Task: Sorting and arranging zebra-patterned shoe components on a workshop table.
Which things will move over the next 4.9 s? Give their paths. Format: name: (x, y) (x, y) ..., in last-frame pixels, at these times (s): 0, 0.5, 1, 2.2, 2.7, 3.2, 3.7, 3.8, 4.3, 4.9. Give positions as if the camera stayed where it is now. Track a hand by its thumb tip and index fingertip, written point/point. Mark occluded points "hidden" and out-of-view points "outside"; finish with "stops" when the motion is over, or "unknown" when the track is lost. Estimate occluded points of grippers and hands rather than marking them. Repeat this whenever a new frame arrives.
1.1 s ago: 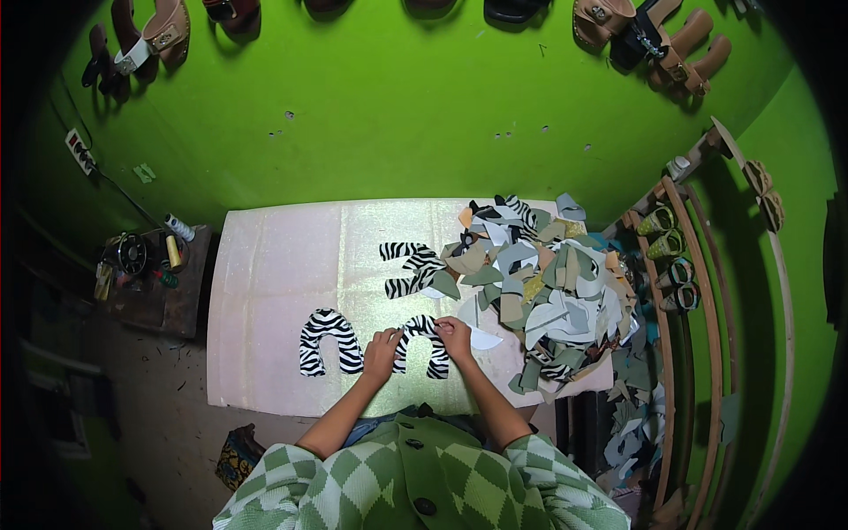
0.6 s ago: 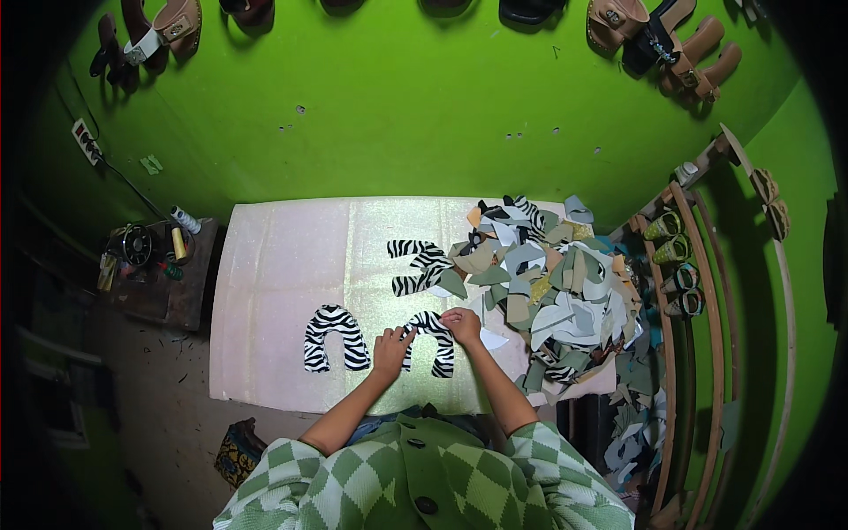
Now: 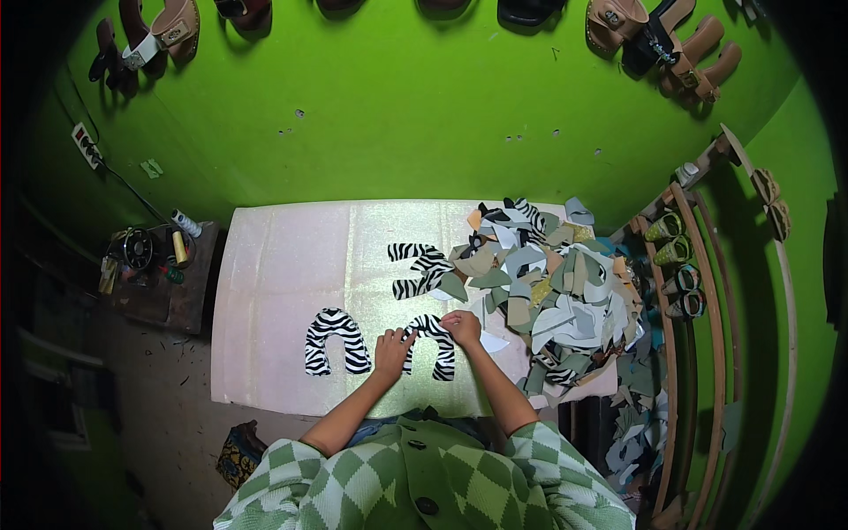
zebra-patterned U-shaped shoe upper: (428, 326) (428, 327) (429, 327) (429, 328) (429, 327) (428, 328) (415, 331) (401, 329) (340, 323) (340, 323)
left hand: (400, 350)/(416, 331) (404, 347)/(416, 331) (408, 347)/(417, 330) (408, 350)/(415, 331) (414, 351)/(421, 330) (410, 342)/(401, 323) (396, 328)/(394, 328) (381, 326)/(380, 326) (322, 328)/(320, 326) (320, 328)/(316, 326)
right hand: (441, 324)/(444, 320) (441, 325)/(446, 321) (442, 325)/(445, 318) (451, 347)/(438, 331) (460, 351)/(449, 334) (448, 347)/(458, 331) (438, 334)/(438, 334) (425, 330)/(424, 331) (362, 322)/(363, 322) (363, 324)/(365, 321)

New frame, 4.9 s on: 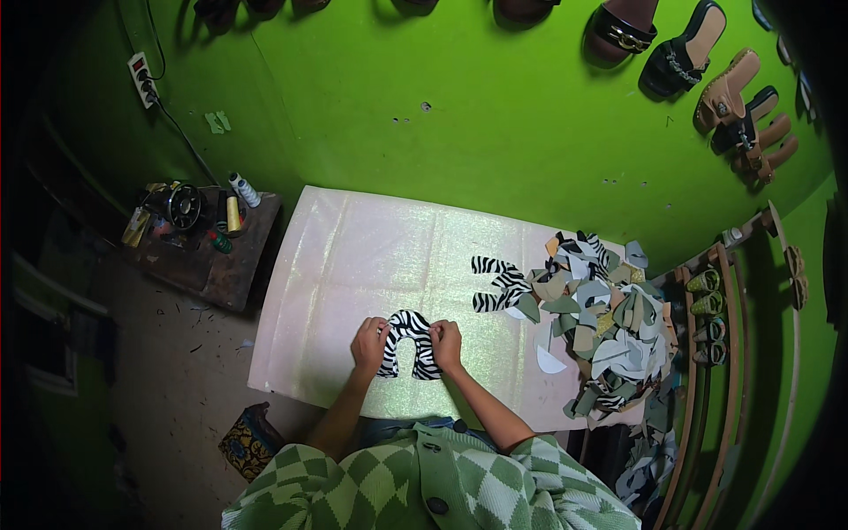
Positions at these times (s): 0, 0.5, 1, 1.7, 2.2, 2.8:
left hand: (388, 328)/(384, 325) (389, 331)/(386, 318) (397, 346)/(394, 321) (396, 343)/(374, 322) (401, 343)/(379, 321) (472, 319)/(472, 300)
right hand: (433, 329)/(434, 327) (430, 338)/(429, 327) (410, 354)/(415, 328) (422, 350)/(424, 323) (430, 345)/(432, 319) (504, 299)/(522, 284)

